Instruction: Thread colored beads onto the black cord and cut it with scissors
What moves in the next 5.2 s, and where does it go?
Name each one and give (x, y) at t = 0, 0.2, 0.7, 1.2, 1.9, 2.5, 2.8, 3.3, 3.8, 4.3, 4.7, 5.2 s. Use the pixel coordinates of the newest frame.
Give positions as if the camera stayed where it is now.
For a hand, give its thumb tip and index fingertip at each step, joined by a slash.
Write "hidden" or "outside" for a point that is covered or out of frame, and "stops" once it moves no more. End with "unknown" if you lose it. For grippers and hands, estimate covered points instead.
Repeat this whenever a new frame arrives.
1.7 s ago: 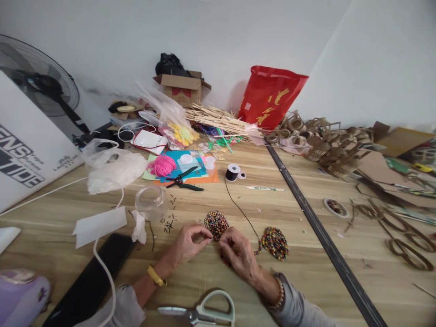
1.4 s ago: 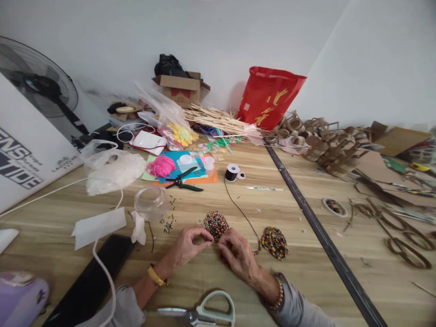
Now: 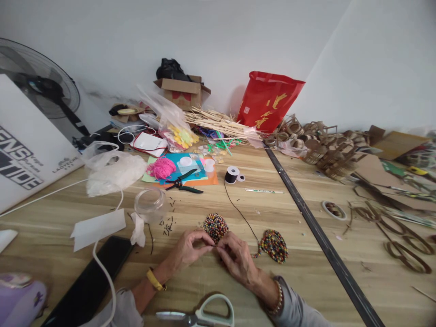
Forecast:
black cord strung with colored beads: (221, 258) (221, 258) (220, 258) (220, 258) (221, 256) (220, 256) (219, 256) (219, 258) (219, 261) (219, 262) (220, 262) (228, 264)
left hand: (212, 248)/(213, 249) (213, 248)/(214, 249) (213, 247)/(214, 248) (213, 247)/(214, 248) (212, 247)/(213, 247) (214, 248)/(213, 248) (215, 251)/(211, 249) (218, 252)/(213, 254) (215, 243)/(208, 248) (219, 246)/(213, 251) (214, 241)/(212, 245) (205, 234)/(208, 237)
right hand: (219, 248)/(218, 253) (219, 248)/(218, 253) (219, 248)/(218, 253) (219, 248)/(218, 253) (220, 248)/(219, 253) (219, 249)/(218, 254) (217, 255)/(218, 254) (216, 257)/(215, 257) (221, 253)/(221, 250) (216, 249)/(217, 252) (221, 243)/(220, 249) (230, 231)/(230, 235)

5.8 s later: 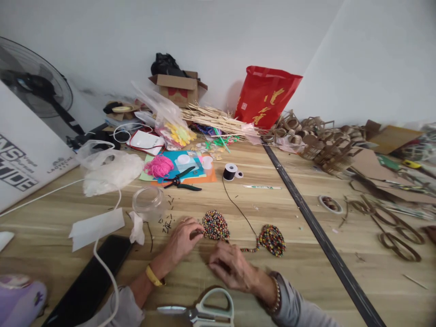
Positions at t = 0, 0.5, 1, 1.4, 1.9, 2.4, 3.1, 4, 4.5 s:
black cord strung with colored beads: (242, 249) (246, 249) (230, 256) (234, 254) (221, 261) (213, 263) (219, 254) stops
left hand: (201, 234)/(205, 234) (206, 234)/(208, 236) (222, 249)/(221, 253) (216, 253)/(214, 263) (202, 254)/(198, 262) (198, 235)/(197, 244) (227, 228)/(225, 234) (233, 225)/(232, 231) (231, 231)/(232, 231)
right hand: (213, 263)/(212, 268) (214, 260)/(213, 264) (225, 234)/(225, 237) (257, 232)/(255, 237) (249, 237)/(248, 243) (243, 239)/(242, 243) (244, 239)/(243, 244) (232, 237)/(230, 235) (230, 236)/(231, 239)

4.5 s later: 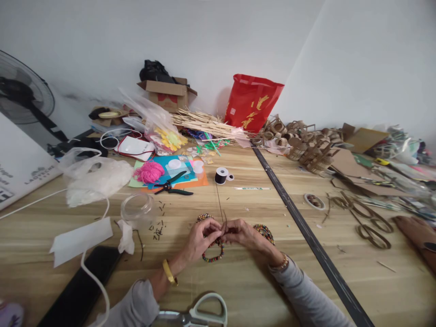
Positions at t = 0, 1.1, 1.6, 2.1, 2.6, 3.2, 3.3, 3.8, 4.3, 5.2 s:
left hand: (221, 233)/(222, 233) (211, 254)/(228, 246) (206, 251)/(223, 245) (213, 275)/(221, 269) (209, 271)/(214, 274) (208, 272)/(212, 275) (209, 274)/(211, 277) (204, 252)/(224, 249) (205, 247)/(225, 249) (209, 249)/(224, 252)
right hand: (220, 238)/(222, 242) (226, 245)/(225, 249) (227, 244)/(226, 247) (226, 242)/(224, 247) (230, 244)/(228, 251) (229, 245)/(230, 249) (228, 244)/(230, 248) stops

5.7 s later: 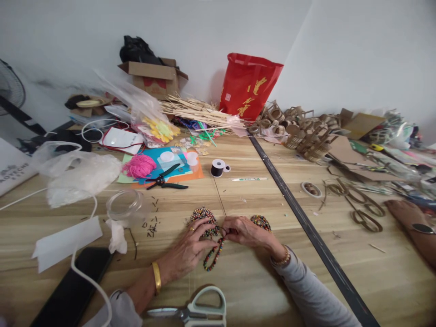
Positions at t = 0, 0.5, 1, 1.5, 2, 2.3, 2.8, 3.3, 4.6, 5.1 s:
left hand: (203, 245)/(220, 247) (202, 247)/(220, 251) (201, 246)/(221, 249) (198, 247)/(218, 252) (197, 250)/(216, 254) (195, 251)/(214, 255) (197, 252)/(212, 258) (194, 253)/(212, 258) (200, 259)/(209, 264) (203, 260)/(210, 267)

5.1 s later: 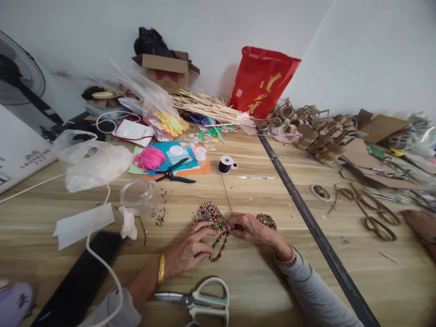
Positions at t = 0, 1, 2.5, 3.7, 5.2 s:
black cord strung with colored beads: (219, 247) (221, 249) (220, 246) (224, 236) (226, 234)
left hand: (209, 252)/(215, 259) (214, 260)/(216, 261) (216, 252)/(219, 255) (223, 245)/(223, 247) (226, 239)/(227, 239)

